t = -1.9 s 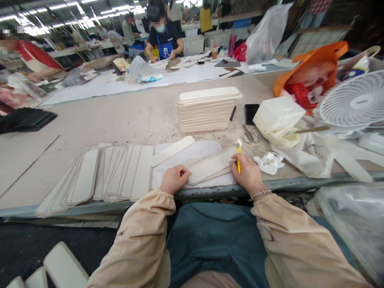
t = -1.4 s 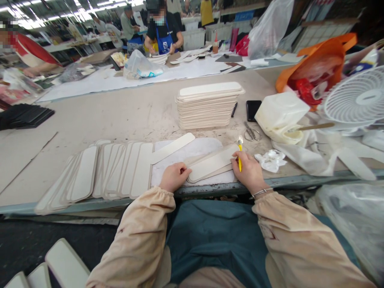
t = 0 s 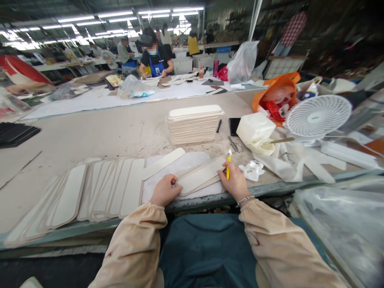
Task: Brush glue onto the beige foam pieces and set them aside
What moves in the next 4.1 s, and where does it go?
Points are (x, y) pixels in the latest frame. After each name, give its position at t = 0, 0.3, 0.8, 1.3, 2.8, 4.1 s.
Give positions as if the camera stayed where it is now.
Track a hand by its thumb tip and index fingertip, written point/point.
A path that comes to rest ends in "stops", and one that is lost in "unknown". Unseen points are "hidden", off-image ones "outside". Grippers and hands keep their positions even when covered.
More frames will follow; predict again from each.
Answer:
yellow-handled glue brush: (228, 166) (229, 165) (231, 164) (240, 164) (220, 173) (218, 172)
beige foam piece with cream panel: (201, 177) (201, 175) (204, 176) (209, 181) (207, 195) (208, 195)
left hand: (179, 186)/(177, 182) (179, 186)/(177, 182) (183, 187)/(182, 184) (194, 194)/(192, 183) (199, 199)/(199, 187) (198, 200)/(201, 192)
right hand: (221, 171)/(223, 166) (221, 171)/(224, 165) (223, 169)/(226, 164) (227, 165)/(236, 163) (214, 179)/(215, 175) (213, 179)/(214, 175)

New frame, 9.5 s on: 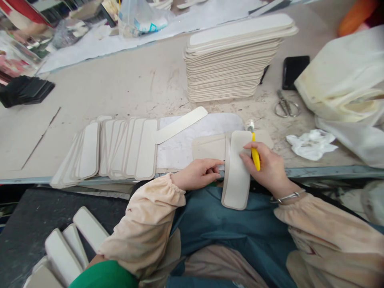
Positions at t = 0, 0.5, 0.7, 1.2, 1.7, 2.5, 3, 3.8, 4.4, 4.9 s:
yellow-handled glue brush: (254, 147) (254, 147) (254, 147) (255, 154) (246, 149) (248, 141) (238, 144) (258, 132) (258, 135) (268, 133)
beige foam piece with cream panel: (238, 170) (238, 171) (239, 171) (233, 176) (230, 175) (219, 165) (218, 170) (226, 173) (226, 175) (228, 176)
left hand: (220, 177)/(228, 167) (221, 176)/(228, 167) (221, 176)/(229, 168) (219, 160)/(214, 144) (217, 159)/(212, 143) (216, 153)/(198, 133) (216, 159)/(212, 135) (229, 167)/(230, 159) (227, 166)/(231, 161) (233, 173)/(232, 164)
right hand: (244, 155)/(245, 147) (244, 155)/(245, 148) (244, 155)/(245, 148) (241, 159)/(247, 157) (234, 156)/(239, 149) (228, 152)/(240, 144) (221, 149)/(231, 145) (239, 135)/(252, 133) (237, 138)/(251, 136) (247, 135)/(261, 133)

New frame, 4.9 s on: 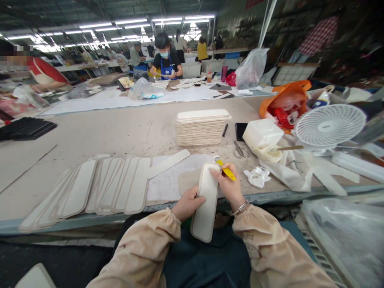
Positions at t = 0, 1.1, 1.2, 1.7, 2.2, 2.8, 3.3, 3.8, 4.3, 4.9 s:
yellow-handled glue brush: (226, 170) (217, 179) (217, 179) (216, 180) stops
left hand: (209, 199)/(209, 193) (201, 208)/(209, 203) (201, 208)/(208, 204) (202, 210)/(210, 205) (206, 210)/(209, 208) (206, 211)/(209, 208) (206, 211)/(208, 208) (207, 211)/(209, 208) (208, 213)/(208, 210) (209, 216)/(207, 213)
right hand: (214, 171)/(223, 169) (211, 182)/(213, 181) (210, 182)/(213, 181) (210, 183)/(212, 182) (209, 184)/(211, 182) stops

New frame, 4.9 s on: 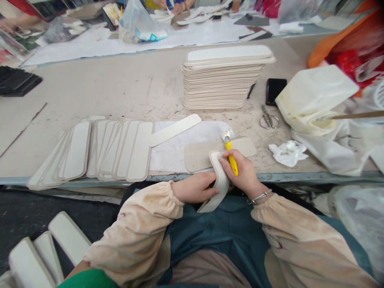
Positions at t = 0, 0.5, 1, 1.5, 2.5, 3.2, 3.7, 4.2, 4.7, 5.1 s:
yellow-handled glue brush: (231, 155) (231, 156) (232, 157) (231, 157) (249, 148) (255, 142) (271, 142) (276, 145) (290, 146) (309, 140)
beige foam piece with cream panel: (220, 183) (220, 184) (221, 185) (220, 184) (224, 174) (223, 177) (234, 180) (233, 192) (236, 190) (236, 140)
left hand: (219, 193)/(217, 189) (219, 194)/(220, 190) (220, 195)/(221, 191) (221, 196)/(222, 191) (229, 187)/(229, 184) (225, 177)/(226, 179) (240, 210)/(240, 203) (238, 218)/(240, 212) (234, 208)/(230, 198) (220, 136)/(211, 138)
right hand: (222, 160)/(224, 157) (222, 162)/(224, 158) (223, 163)/(224, 159) (223, 164)/(224, 159) (232, 149)/(242, 149) (240, 142)/(249, 142) (255, 141)/(265, 141) (260, 146)/(266, 146) (278, 143)/(279, 146) (299, 139)/(295, 141)

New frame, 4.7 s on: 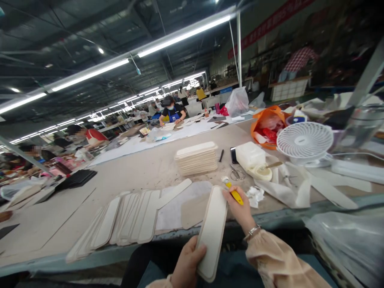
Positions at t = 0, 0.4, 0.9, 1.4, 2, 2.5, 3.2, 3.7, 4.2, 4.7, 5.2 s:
yellow-handled glue brush: (233, 192) (242, 187) (239, 186) (236, 191) (238, 188) (268, 179) (269, 168) (279, 170) (242, 187) (202, 206) (200, 211)
beige foam piece with cream panel: (213, 232) (196, 194) (201, 135) (197, 142) (193, 149) stops
left hand: (207, 244)/(211, 241) (183, 194)/(184, 195) (189, 135)/(188, 137) unknown
right hand: (225, 191)/(230, 193) (234, 187)/(238, 188) (232, 187)/(235, 188) (229, 192)/(231, 192) (233, 186)/(234, 187) (262, 174)/(258, 176) (266, 164)/(267, 171) (274, 164)/(274, 173) unknown

